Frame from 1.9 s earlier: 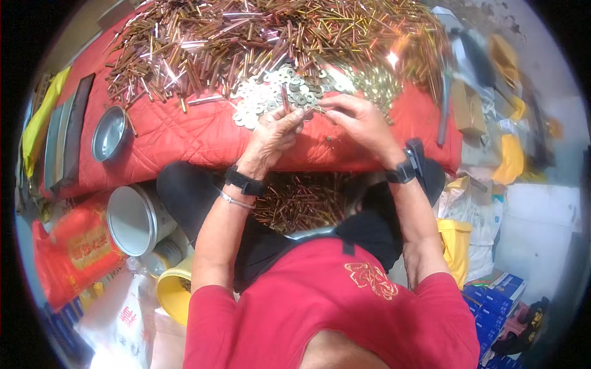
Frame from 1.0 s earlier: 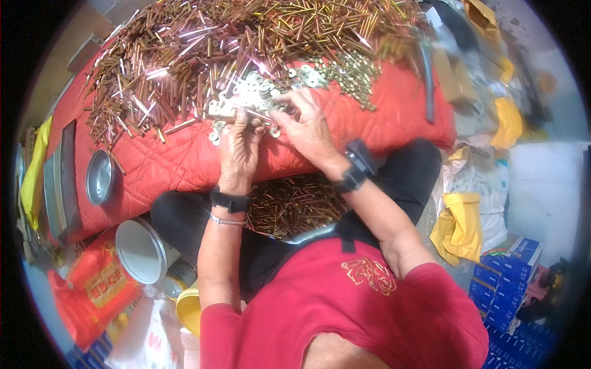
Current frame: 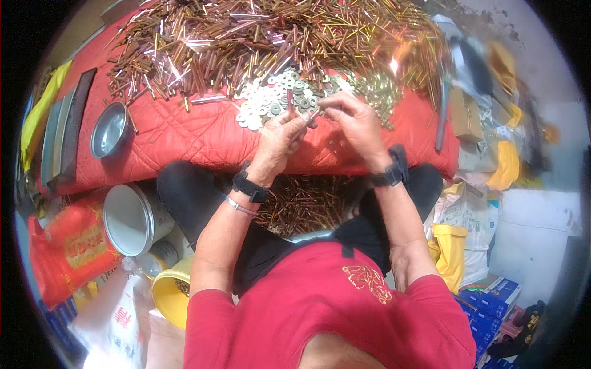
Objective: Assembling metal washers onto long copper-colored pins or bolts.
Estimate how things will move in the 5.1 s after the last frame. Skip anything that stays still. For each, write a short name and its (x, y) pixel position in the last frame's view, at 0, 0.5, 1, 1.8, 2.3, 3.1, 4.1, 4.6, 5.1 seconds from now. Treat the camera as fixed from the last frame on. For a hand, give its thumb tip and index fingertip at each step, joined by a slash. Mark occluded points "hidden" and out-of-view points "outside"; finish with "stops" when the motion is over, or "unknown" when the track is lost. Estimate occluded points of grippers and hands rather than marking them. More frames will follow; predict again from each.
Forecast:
copper tube: (309, 117) (317, 123) (319, 126) (318, 128) (313, 133) hidden hidden hidden hidden
copper tube: (290, 101) (302, 107) (301, 108) (300, 107) (297, 110) (321, 134) (292, 101) (298, 100) (295, 114)
brass bolt: hidden hidden hidden hidden hidden hidden (353, 110) (336, 118) (327, 114)
left hand: (306, 116)/(312, 123) (313, 120)/(316, 129) (314, 120)/(317, 131) (313, 123)/(315, 133) (309, 125)/(311, 136) (320, 143)/(325, 139) (290, 106)/(301, 120) (295, 108)/(299, 107) (288, 107)/(294, 104)
right hand: (329, 111)/(321, 104) (330, 113)/(330, 118) (328, 105)/(323, 87) (324, 111)/(324, 89) (320, 117)/(317, 98) (362, 81)/(362, 76) (364, 101)/(363, 103) (343, 121)/(337, 116) (335, 113)/(330, 112)

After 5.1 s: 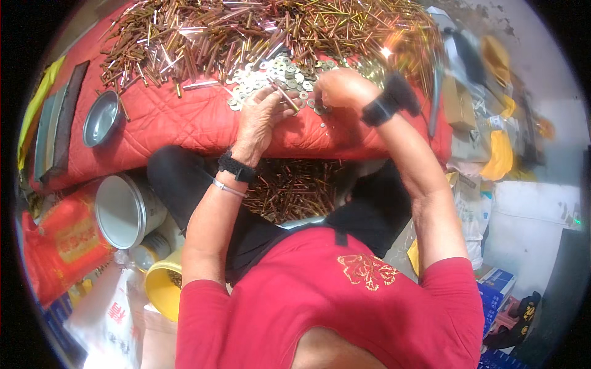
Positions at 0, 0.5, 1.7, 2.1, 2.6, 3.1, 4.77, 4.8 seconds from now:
copper tube: (286, 98) (284, 95) (294, 99) (308, 100) (309, 106) (311, 108) stops
left hand: (280, 91)/(285, 88) (277, 93)/(279, 87) (290, 100)/(295, 102) (300, 104)/(301, 104) (304, 107)/(308, 108) (307, 108)/(307, 111) stops
right hand: (326, 98)/(322, 98) (320, 108)/(313, 100) (339, 88)/(338, 84) (329, 89)/(321, 86) (324, 99)/(319, 98) (323, 94)/(317, 81) (322, 95)/(319, 77) (323, 94)/(320, 77)

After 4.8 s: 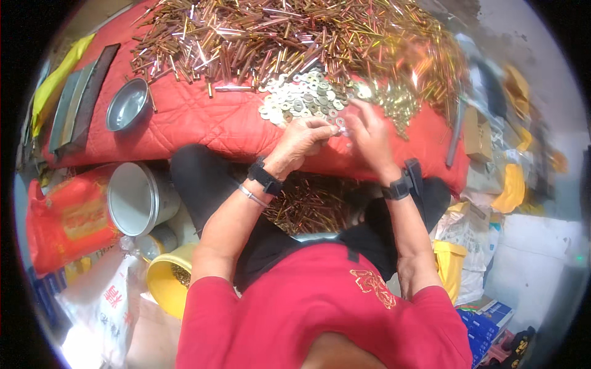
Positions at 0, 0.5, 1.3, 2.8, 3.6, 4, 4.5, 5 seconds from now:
copper tube: hidden hidden hidden (308, 100) (318, 106) (324, 116) (317, 109) (341, 117)
brass bolt: hidden hidden (385, 84) (343, 142) (340, 116) hidden hidden hidden
left hand: (334, 126)/(336, 131) (335, 132)/(335, 136) (334, 71)/(327, 66) (302, 96)/(305, 91) (311, 102)/(313, 96) (321, 117)/(322, 115) (311, 108)/(318, 108) (334, 121)/(336, 120)
right hand: (353, 114)/(352, 97) (349, 120)/(342, 106) (383, 85)/(387, 84) (350, 142)/(344, 138) (349, 126)/(345, 113) (333, 102)/(335, 88) (369, 106)/(373, 103) (356, 112)/(352, 108)

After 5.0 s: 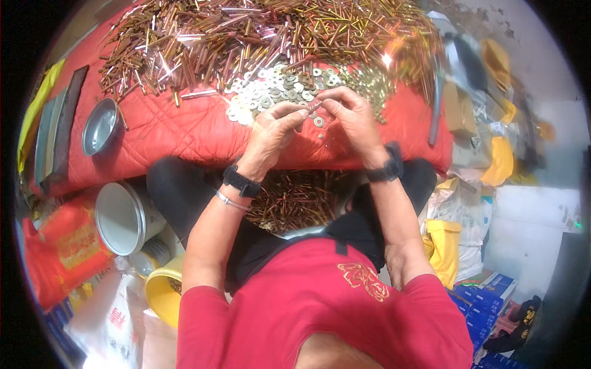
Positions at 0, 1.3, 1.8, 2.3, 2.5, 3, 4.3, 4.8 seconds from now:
copper tube: (310, 109) (316, 114) (313, 118) (314, 117) (313, 121) (311, 123) hidden hidden
left hand: (304, 114)/(306, 112) (309, 119)/(311, 116) (310, 117)/(311, 117) (307, 117)/(309, 118) (307, 119)/(308, 121) (306, 119)/(309, 120) (257, 68)/(258, 61) (306, 71)/(301, 68)
right hand: (326, 101)/(321, 98) (324, 104)/(323, 82) (324, 104)/(325, 81) (319, 110)/(318, 88) (318, 108)/(315, 88) (315, 109)/(308, 95) (347, 87)/(345, 84) (352, 100)/(346, 94)

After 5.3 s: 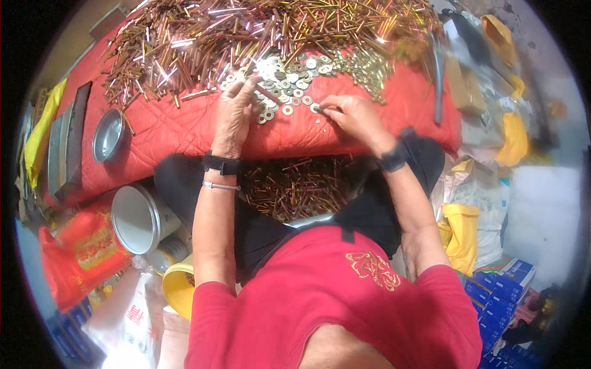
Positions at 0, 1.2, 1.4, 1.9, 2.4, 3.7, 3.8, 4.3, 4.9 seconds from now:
copper tube: (264, 92) (286, 96) (281, 98) (268, 102) (297, 97) (306, 114) (306, 108) (304, 107) (305, 113)
brass bolt: (325, 108) (304, 102) hidden hidden hidden hidden hidden hidden hidden
left hand: (250, 81)/(257, 80) (272, 93)/(276, 87) (285, 103)/(285, 99) (262, 92)/(275, 90) (292, 103)/(295, 100) (305, 115)/(307, 114) (302, 111)/(305, 114) (301, 108)/(304, 111) (302, 112)/(304, 117)
right hand: (325, 112)/(323, 107) (307, 99)/(303, 95) (293, 78)/(297, 69) (332, 79)/(336, 71) (316, 91)/(307, 84) (319, 105)/(319, 108) (320, 102)/(316, 99) (313, 93)/(312, 68) (309, 100)/(305, 82)

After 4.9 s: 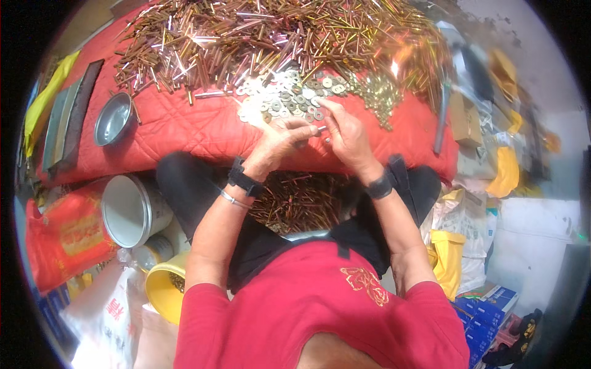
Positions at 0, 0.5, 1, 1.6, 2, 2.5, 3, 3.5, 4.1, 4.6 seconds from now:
copper tube: (319, 130) (317, 132) (317, 156) hidden hidden hidden hidden hidden hidden hidden
copper tube: hidden hidden hidden hidden (278, 102) (285, 112) (288, 108) (295, 114) (285, 111) (306, 117)
brass bolt: hidden hidden hidden (324, 72) (340, 107) (328, 119) (322, 117) (309, 120) hidden hidden
left hand: (316, 129)/(317, 134) (315, 131)/(316, 136) (316, 129)/(315, 134) (268, 76)/(265, 73) (281, 102)/(281, 98) (273, 95)/(286, 103) (281, 103)/(284, 99) (286, 110)/(289, 105) (284, 108)/(294, 106) (300, 117)/(303, 122)
right hand: (325, 118)/(323, 100) (324, 118)/(321, 100) (326, 107)/(321, 95) (329, 78)/(332, 72) (345, 115)/(343, 104) (334, 122)/(329, 118) (330, 120)/(327, 118) (315, 124)/(312, 119) (348, 99)/(353, 96) (341, 107)/(342, 106)

